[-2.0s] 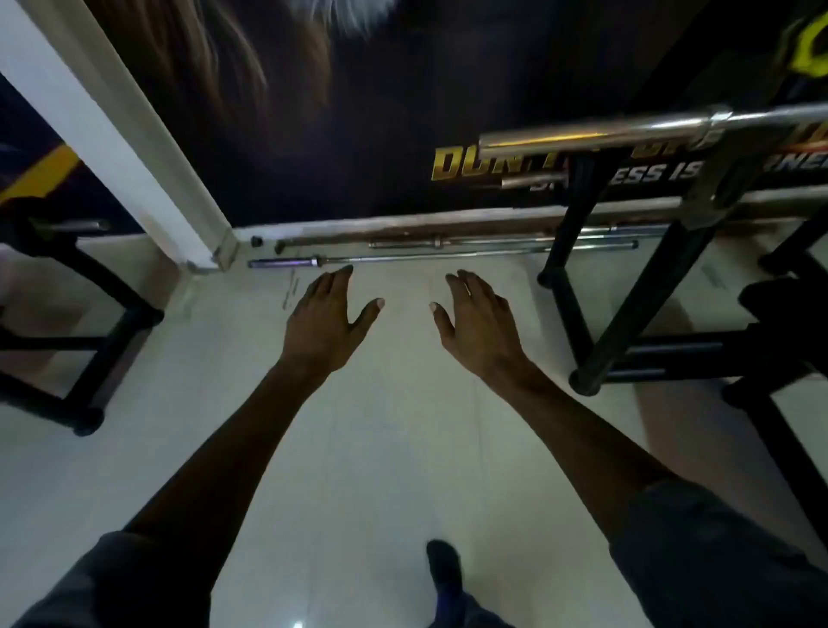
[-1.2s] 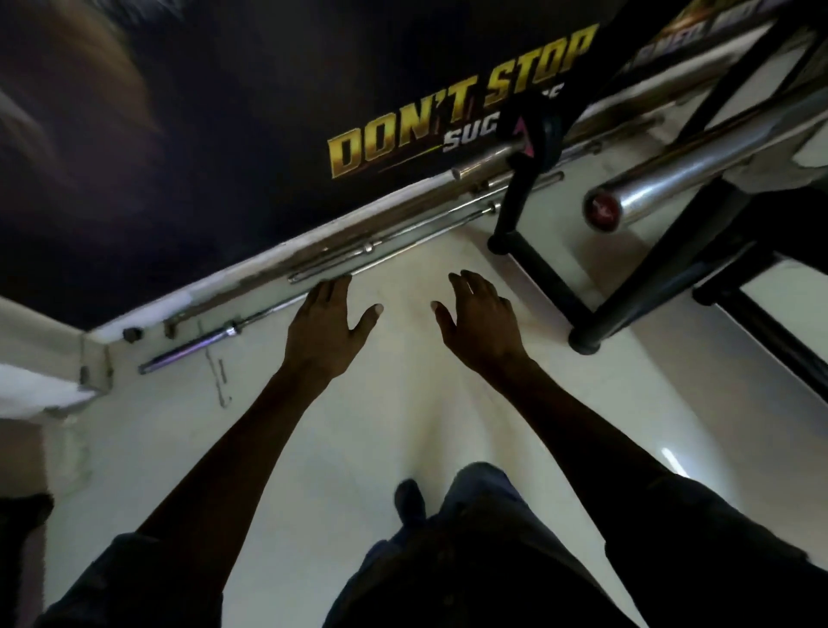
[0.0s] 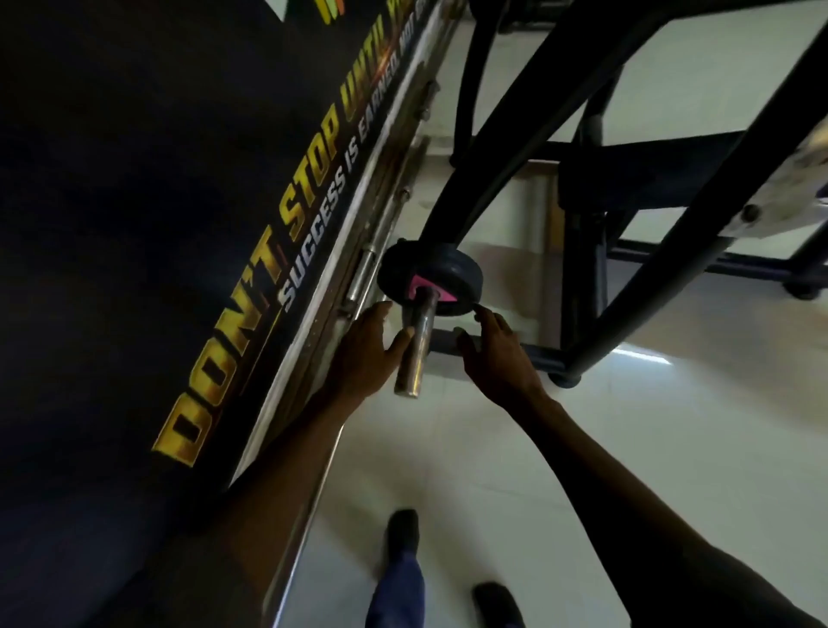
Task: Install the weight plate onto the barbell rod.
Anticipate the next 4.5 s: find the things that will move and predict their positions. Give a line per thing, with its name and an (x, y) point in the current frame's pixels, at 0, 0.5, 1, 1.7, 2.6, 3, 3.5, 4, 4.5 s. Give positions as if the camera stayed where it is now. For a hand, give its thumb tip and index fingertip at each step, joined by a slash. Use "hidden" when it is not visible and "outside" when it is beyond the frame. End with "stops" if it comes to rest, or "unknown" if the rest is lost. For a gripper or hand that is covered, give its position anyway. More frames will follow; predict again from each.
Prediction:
black weight plate with pink triangle: (431, 284) (431, 286) (433, 289) (415, 367) outside outside outside outside outside
left hand: (410, 327)/(392, 301) (403, 288)/(393, 254) (395, 279)/(393, 259) (379, 359)/(378, 344) outside unknown
right hand: (458, 334)/(473, 304) (443, 294)/(457, 263) (457, 288)/(453, 268) (445, 369)/(439, 369) outside unknown

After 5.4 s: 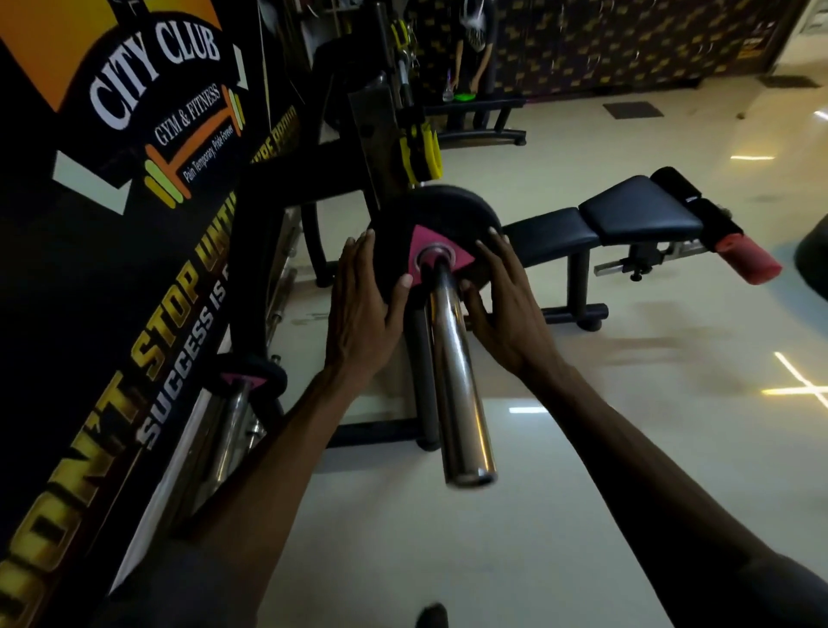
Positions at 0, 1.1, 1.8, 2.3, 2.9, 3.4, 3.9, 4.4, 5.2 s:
black weight plate with pink triangle: (245, 378) (245, 378) (245, 378) (241, 373) (250, 379) (233, 439) (208, 540) outside (385, 610)
left hand: (405, 277)/(369, 235) outside/(126, 581) (152, 426)/(146, 401) (197, 379)/(194, 361) (207, 375)/(206, 370) (184, 442)/(185, 429) (154, 539)/(156, 526) outside outside/(281, 576)
right hand: (467, 285)/(481, 241) outside/(255, 596) (180, 430)/(204, 401) (233, 380)/(243, 352) (248, 371)/(246, 366) (235, 436)/(230, 423) (212, 527)/(210, 515) outside/(187, 627) outside/(441, 602)

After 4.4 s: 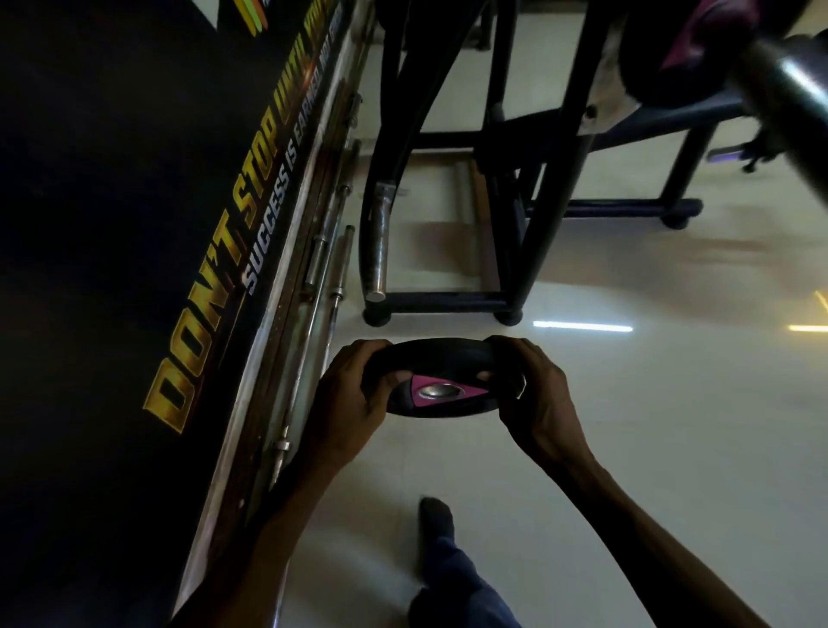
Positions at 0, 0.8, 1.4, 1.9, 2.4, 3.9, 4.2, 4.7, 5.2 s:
black weight plate with pink triangle: (440, 381) (793, 298) outside outside (774, 59) (717, 33) (717, 33) (717, 33) hidden
left hand: (407, 371)/(392, 349) outside/(779, 208) outside outside outside outside outside outside outside
right hand: (494, 384)/(488, 346) outside outside outside outside outside outside outside outside

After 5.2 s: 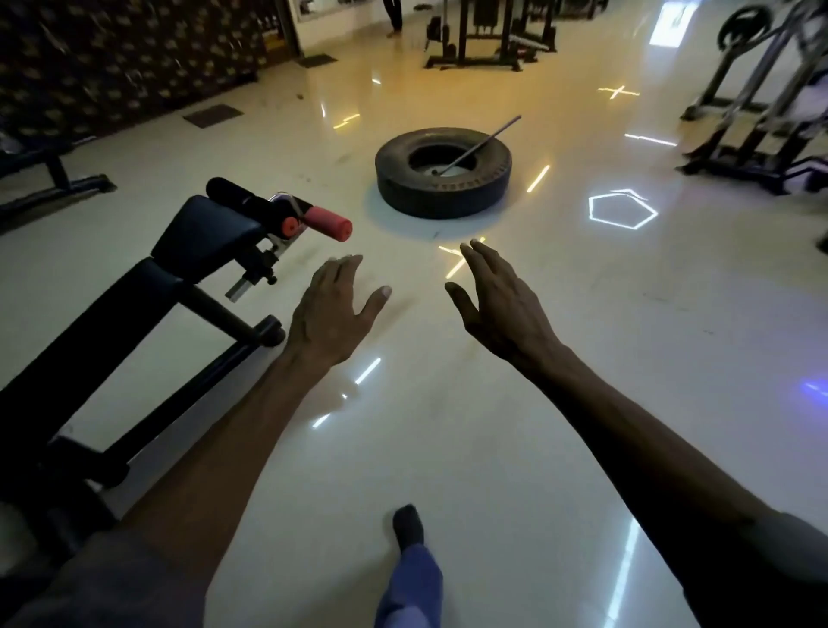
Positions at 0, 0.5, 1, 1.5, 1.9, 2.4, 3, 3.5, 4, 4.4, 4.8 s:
left hand: (384, 288)/(354, 254) (390, 172)/(371, 159) (389, 109)/(375, 100) (358, 83)/(346, 82) (314, 72)/(299, 74) (243, 65)/(227, 69) (138, 63)/(121, 69) (41, 65)/(21, 71) outside outside outside
right hand: (453, 285)/(470, 245) (440, 166)/(453, 146) (421, 104)/(429, 92) (383, 79)/(388, 72) (340, 65)/(341, 61) (265, 55)/(264, 54) (152, 53)/(147, 53) (46, 55)/(36, 54) outside outside outside

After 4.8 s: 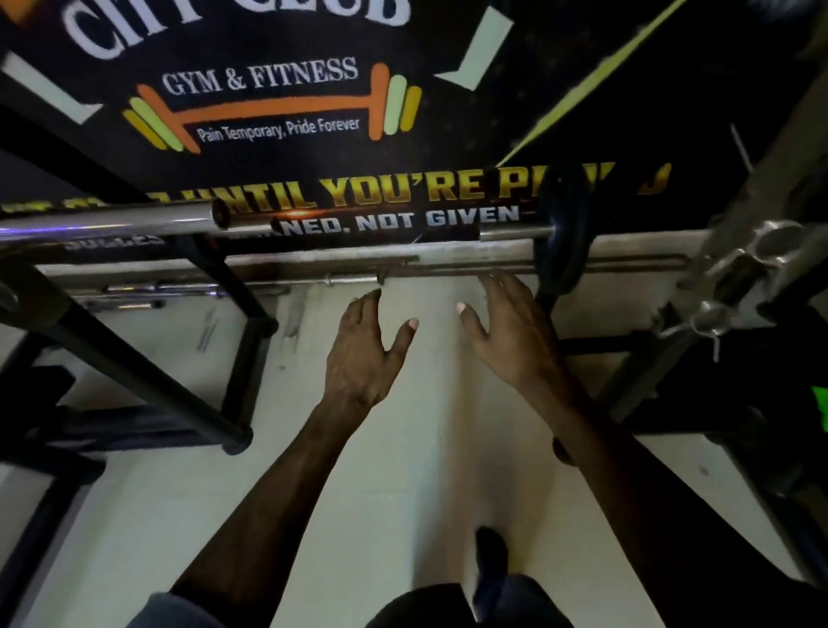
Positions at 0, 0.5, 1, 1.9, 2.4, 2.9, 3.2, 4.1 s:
black weight plate with red triangle: hidden (205, 231) (205, 231) (205, 231) (205, 230) (226, 229) (262, 229) (286, 176)
left hand: (412, 318)/(375, 289) (371, 230)/(340, 224) (308, 186)/(287, 189) (213, 207)/(188, 212) (202, 224)/(190, 227) (221, 237)/(216, 232) (259, 237)/(247, 236) (277, 165)/(268, 170)
right hand: (463, 306)/(482, 277) (406, 207)/(411, 195) (335, 168)/(331, 153) (223, 186)/(207, 179) (213, 207)/(202, 199) (229, 201)/(219, 201) (266, 200)/(255, 201) (279, 150)/(261, 139)

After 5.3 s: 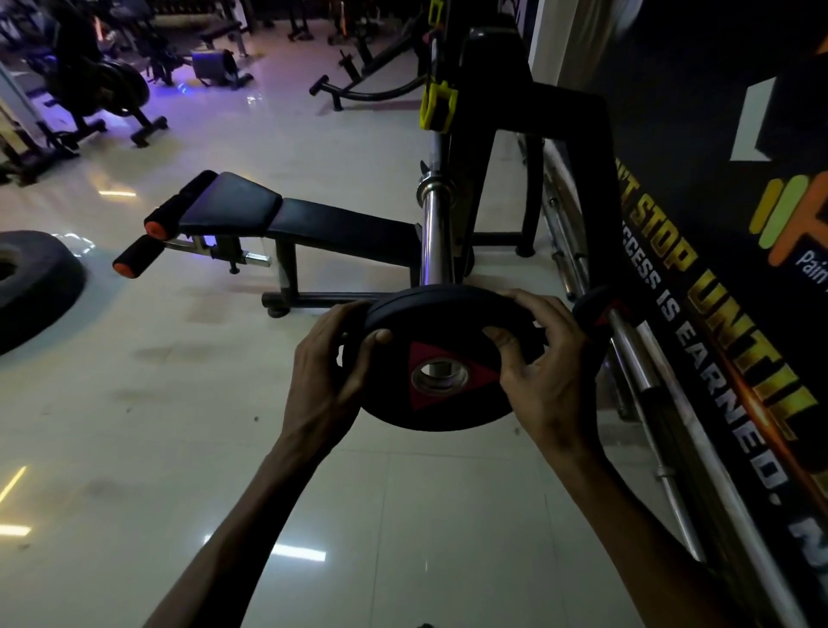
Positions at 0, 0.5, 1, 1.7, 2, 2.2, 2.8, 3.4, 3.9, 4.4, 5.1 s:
black weight plate with red triangle: (440, 363) (435, 334) (437, 268) (437, 191) (433, 193) (438, 195) (438, 195) (438, 195) (438, 195) hidden hidden
black weight plate with red triangle: (604, 311) (604, 311) (604, 311) (604, 311) (604, 311) (604, 311) (604, 311) (604, 311) (604, 311) (605, 311) (619, 346)
left hand: (383, 328)/(377, 307) (381, 303)/(373, 277) (422, 247)/(387, 210) (424, 188)/(400, 157) (416, 185)/(393, 152) (413, 226)/(385, 192) (477, 384)/(447, 341) (714, 382)/(677, 343) (657, 312)/(630, 295) (609, 299)/(600, 292) (629, 328)/(614, 325)
right hand: (490, 322)/(502, 294) (484, 300)/(502, 269) (460, 251)/(489, 202) (456, 173)/(476, 142) (456, 192)/(478, 151) (463, 231)/(477, 191) (542, 359)/(549, 310) (771, 380)/(767, 357) (709, 318)/(705, 306) (646, 296)/(644, 283) (664, 332)/(665, 328)

